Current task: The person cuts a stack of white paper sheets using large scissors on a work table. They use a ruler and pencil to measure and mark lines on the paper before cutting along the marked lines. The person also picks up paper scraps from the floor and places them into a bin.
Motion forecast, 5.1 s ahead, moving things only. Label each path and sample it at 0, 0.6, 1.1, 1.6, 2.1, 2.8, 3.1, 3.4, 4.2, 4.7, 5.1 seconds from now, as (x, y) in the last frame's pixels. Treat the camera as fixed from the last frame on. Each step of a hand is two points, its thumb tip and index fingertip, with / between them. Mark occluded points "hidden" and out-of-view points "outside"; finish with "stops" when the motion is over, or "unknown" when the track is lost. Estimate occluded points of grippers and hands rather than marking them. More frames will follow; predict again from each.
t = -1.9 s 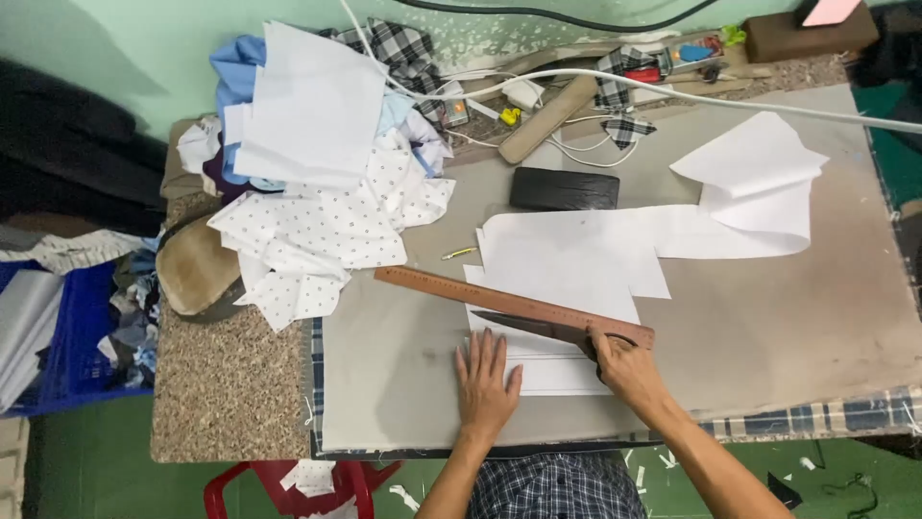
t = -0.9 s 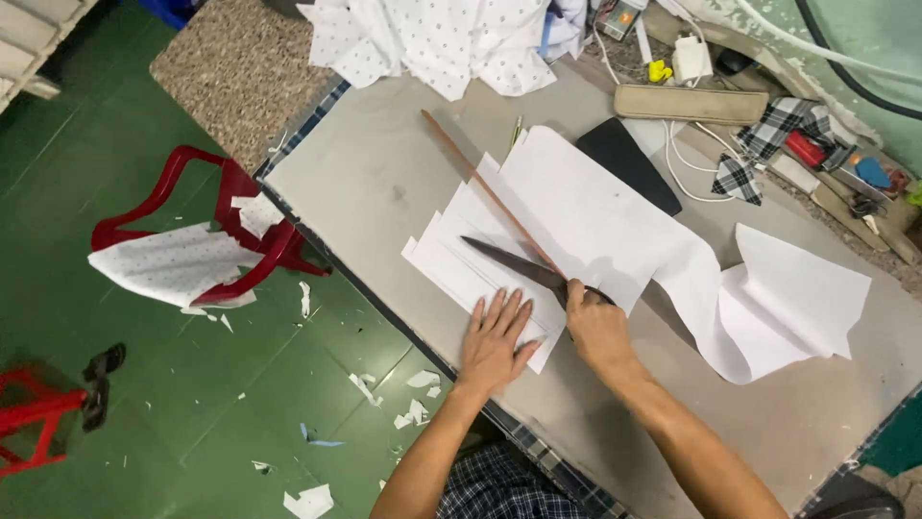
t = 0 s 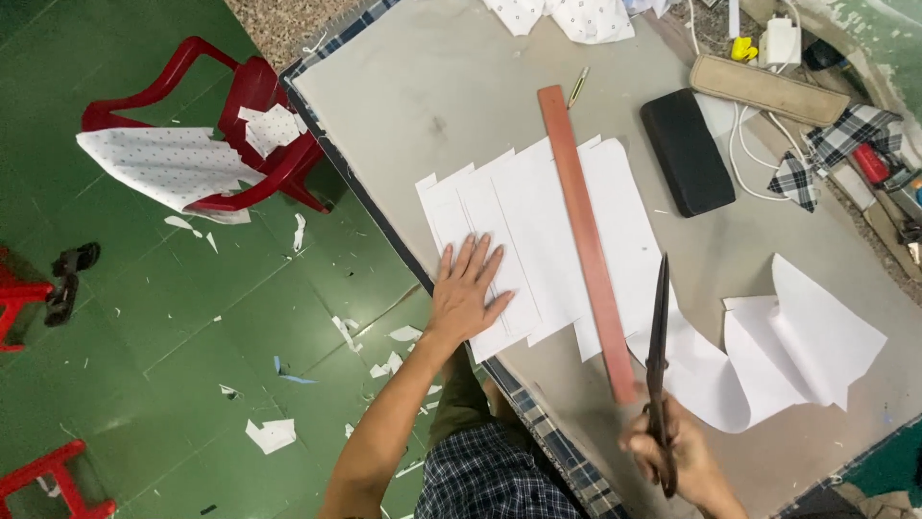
large dark scissors: (655, 369) (602, 440) (572, 415) (570, 396) (559, 374) stops
right hand: (631, 443)/(634, 388) (617, 496)/(607, 474) (571, 455)/(563, 441) (577, 447)/(571, 455) (570, 420)/(556, 408) (564, 417)/(559, 421) stops

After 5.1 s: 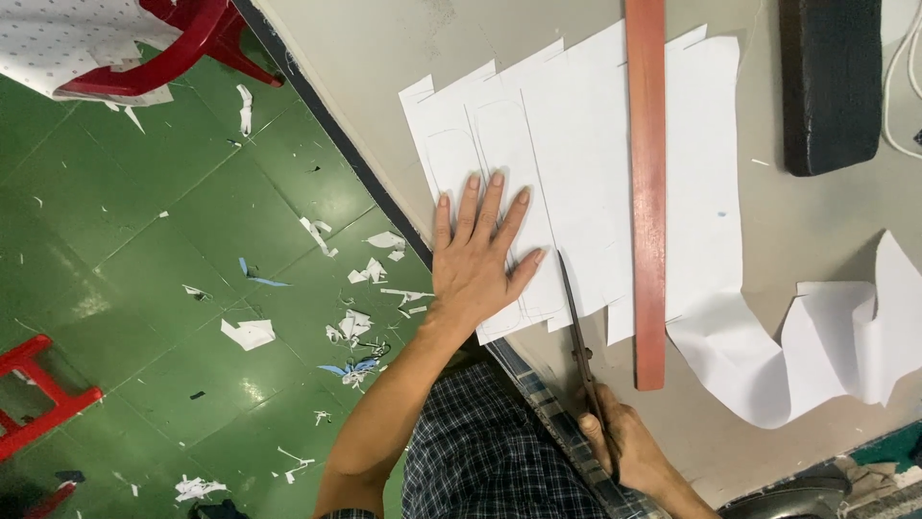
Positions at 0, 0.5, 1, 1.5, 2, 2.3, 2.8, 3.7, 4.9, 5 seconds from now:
large dark scissors: (582, 355) (582, 356) (578, 323) (578, 314) (578, 307) (578, 306) (577, 307) (562, 248) (560, 225) (556, 209)
left hand: (545, 247)/(527, 188) (545, 248)/(526, 188) (540, 246)/(519, 184) (531, 171)/(513, 102) (526, 164)/(512, 97) (526, 164)/(514, 96) (525, 164)/(513, 96) (519, 160)/(507, 92) (519, 158)/(493, 86) (519, 157)/(491, 85)
right hand: (581, 415)/(575, 411) (581, 420)/(572, 396) (592, 389)/(563, 367) (576, 383)/(570, 351) (573, 374)/(567, 350) (573, 370)/(570, 367) (569, 367)/(565, 356) (559, 308)/(559, 280) (563, 285)/(552, 281) (557, 262)/(549, 256)

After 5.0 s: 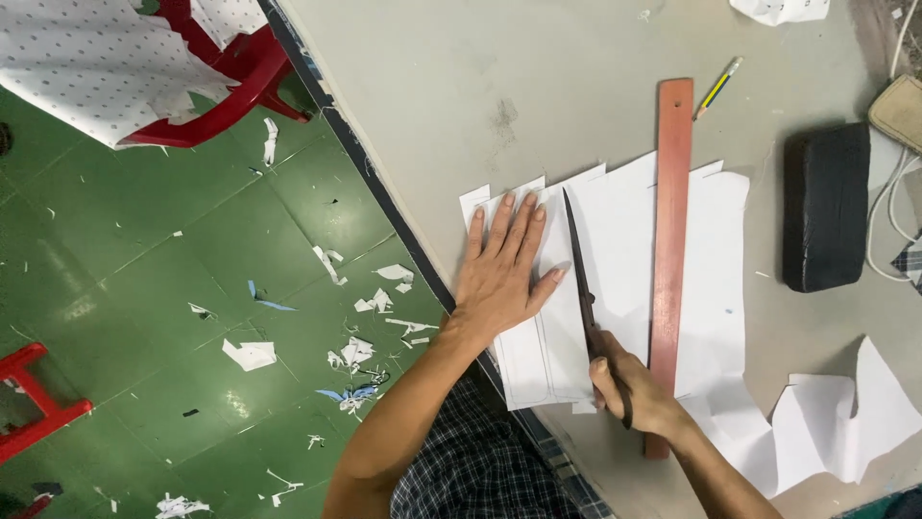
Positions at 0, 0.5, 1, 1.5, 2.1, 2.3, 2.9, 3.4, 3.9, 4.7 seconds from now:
large dark scissors: (586, 303) (582, 288) (586, 300) (700, 477) (685, 495) (688, 488) (697, 331) (764, 246) (746, 259) hidden
large curled white paper: (712, 378) (712, 378) (712, 378) (712, 378) (863, 424) outside (296, 342) (134, 377) (425, 335) (525, 378)
left hand: (564, 268)/(543, 205) (563, 272)/(546, 206) (568, 276)/(549, 210) (604, 302)/(583, 235) (894, 428)/(888, 415) outside (269, 418)/(253, 407) (228, 378)/(208, 362) (422, 383)/(438, 378) (381, 470)/(372, 445)
right hand: (589, 357)/(575, 339) (590, 333)/(573, 356) (576, 370)/(594, 352) (676, 517)/(687, 509) outside outside (670, 413)/(705, 395) (688, 297)/(738, 304) (681, 345)/(705, 317) (558, 402)/(570, 390)

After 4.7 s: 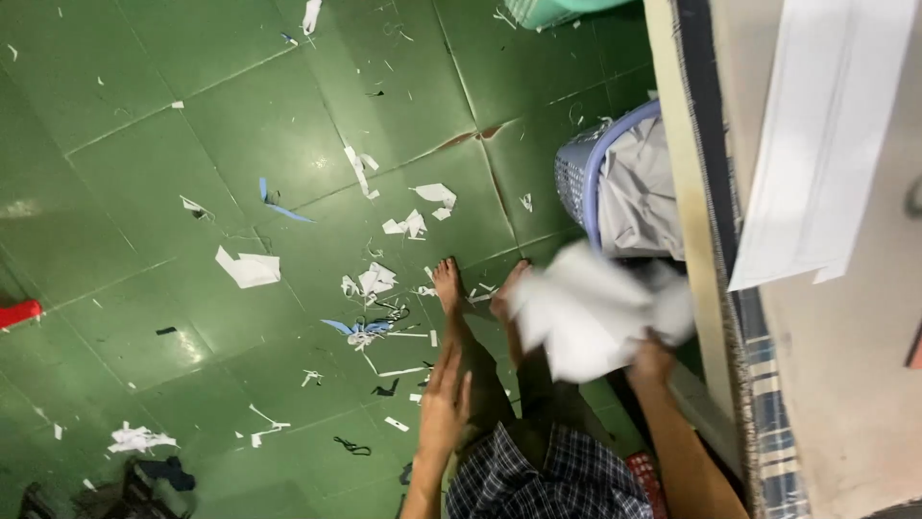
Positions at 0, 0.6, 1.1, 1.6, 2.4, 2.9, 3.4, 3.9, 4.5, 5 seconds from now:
large dark scissors: hidden hidden hidden hidden hidden outside outside outside (908, 132) outside
narrow marked white paper stack: (818, 123) (818, 123) (818, 123) (818, 123) (818, 123) (818, 123) (834, 149) outside outside outside
large curled white paper: (594, 310) (593, 234) (592, 163) (612, 185) (619, 177) hidden hidden hidden hidden hidden
left hand: (469, 375)/(459, 344) (491, 384)/(485, 361) (521, 318)/(513, 295) (499, 321)/(495, 300) (591, 234)/(598, 218) (519, 256)/(522, 239) (882, 217)/(919, 176) outside outside outside
right hand: (635, 337)/(648, 326) (679, 244)/(691, 242) (617, 189)/(614, 168) (616, 162)/(626, 153) (603, 179)/(610, 162) (581, 298)/(592, 279) outside outside outside outside

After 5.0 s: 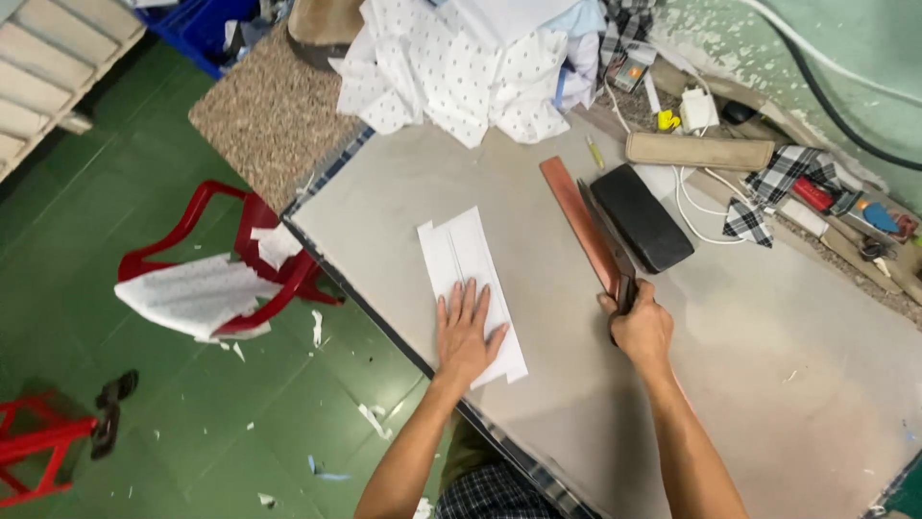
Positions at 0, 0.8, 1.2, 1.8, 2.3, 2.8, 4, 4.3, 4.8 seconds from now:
large dark scissors: (619, 262) (634, 279) (631, 457) (619, 505) (587, 498) (575, 492) (561, 307) stops
wooden ruler: (611, 277) (611, 277) (611, 277) (611, 277) (611, 277) (611, 277) (628, 301) (651, 314) (463, 318)
narrow marked white paper stack: (471, 298) (490, 329) (490, 329) (494, 337) (493, 333) (493, 333) (520, 366) (517, 364) (470, 332)
left hand: (505, 323)/(484, 284) (531, 352)/(506, 317) (518, 357)/(500, 323) (511, 376)/(491, 340) (503, 372)/(477, 339) (503, 372)/(476, 338) (525, 411)/(501, 373) (499, 375)/(495, 339) (435, 302)/(417, 259)
right hand: (599, 300)/(635, 289) (619, 324)/(631, 320) outside/(628, 502) outside outside outside (627, 346)/(637, 327) (666, 363)/(676, 338) (544, 335)/(558, 315)

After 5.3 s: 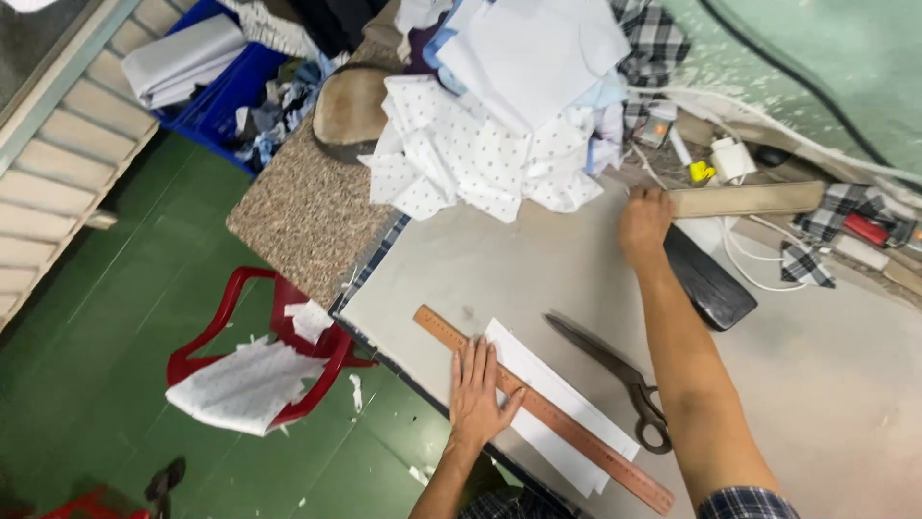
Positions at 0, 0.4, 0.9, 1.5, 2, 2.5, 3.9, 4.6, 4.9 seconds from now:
large dark scissors: (625, 373) (604, 345) (739, 350) stops
wooden ruler: (542, 409) (543, 404) (543, 402) (559, 390) stops
left hand: (524, 388)/(491, 342) (533, 387)/(496, 341) (526, 390)/(482, 352) (544, 380)/(492, 334) (545, 377)/(495, 332) (546, 376)/(495, 331) (548, 376)/(495, 332) (549, 377)/(496, 332) (556, 384)/(496, 332)
right hand: (634, 208)/(641, 192) (601, 350)/(608, 329) (718, 401)/(727, 385) (647, 512)/(653, 482) (665, 510)/(657, 486) (669, 509)/(659, 486) (674, 511)/(659, 483) (670, 496)/(659, 484) (671, 495)/(660, 476)

